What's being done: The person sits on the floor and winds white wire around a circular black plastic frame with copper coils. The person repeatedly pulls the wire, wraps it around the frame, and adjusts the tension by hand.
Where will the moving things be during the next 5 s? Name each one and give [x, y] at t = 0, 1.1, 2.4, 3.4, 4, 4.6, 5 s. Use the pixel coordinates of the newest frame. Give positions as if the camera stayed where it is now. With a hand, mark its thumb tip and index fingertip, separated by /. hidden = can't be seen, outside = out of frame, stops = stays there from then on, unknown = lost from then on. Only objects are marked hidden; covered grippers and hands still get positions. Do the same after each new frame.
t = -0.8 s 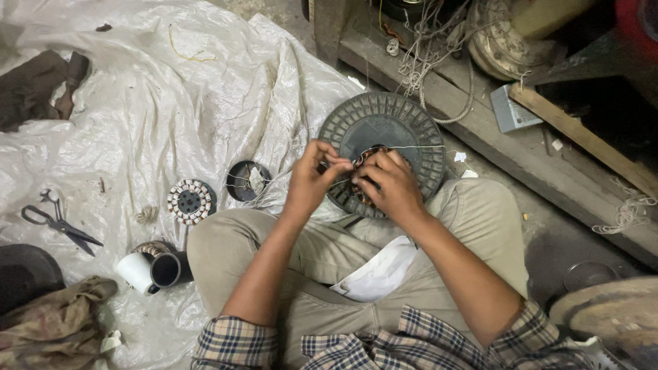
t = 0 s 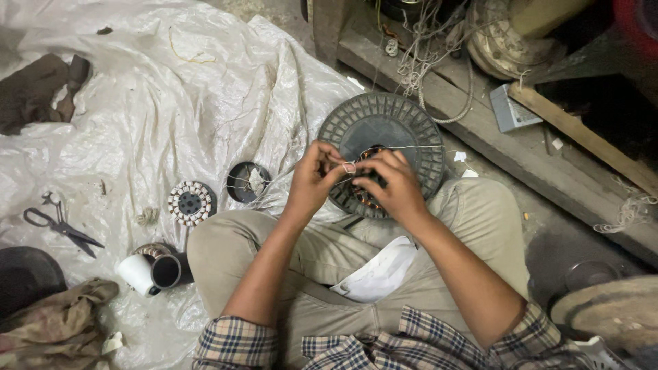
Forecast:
white winding string: [347, 171] [333, 183] [316, 186] [365, 181] [341, 182] [336, 176] [306, 182]
left hand: [349, 168]/[338, 158] [297, 162]/[314, 167] [153, 149]/[135, 156] [325, 178]/[333, 175] [240, 144]/[196, 133] [233, 139]/[251, 161] [194, 129]/[194, 124]
right hand: [358, 181]/[360, 169] [354, 185]/[356, 174] [486, 164]/[455, 160] [431, 186]/[391, 192] [413, 173]/[404, 186] [445, 214]/[447, 227] [396, 152]/[397, 144]

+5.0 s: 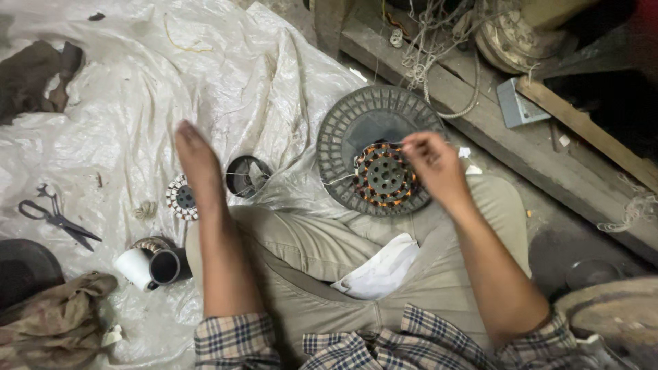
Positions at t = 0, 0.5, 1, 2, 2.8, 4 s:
white winding string: [308, 177] [333, 182] [359, 171] [364, 160] [357, 161] [327, 202]
left hand: [193, 122]/[192, 117] [260, 134]/[238, 135] [354, 180]/[354, 167] [364, 171]/[355, 172] [240, 108]/[249, 147] [1, 147]/[26, 152]
right hand: [402, 146]/[404, 138] [362, 179]/[367, 176] [371, 170]/[373, 167] [374, 162]/[373, 159] [585, 216]/[516, 236] [503, 240]/[486, 253]

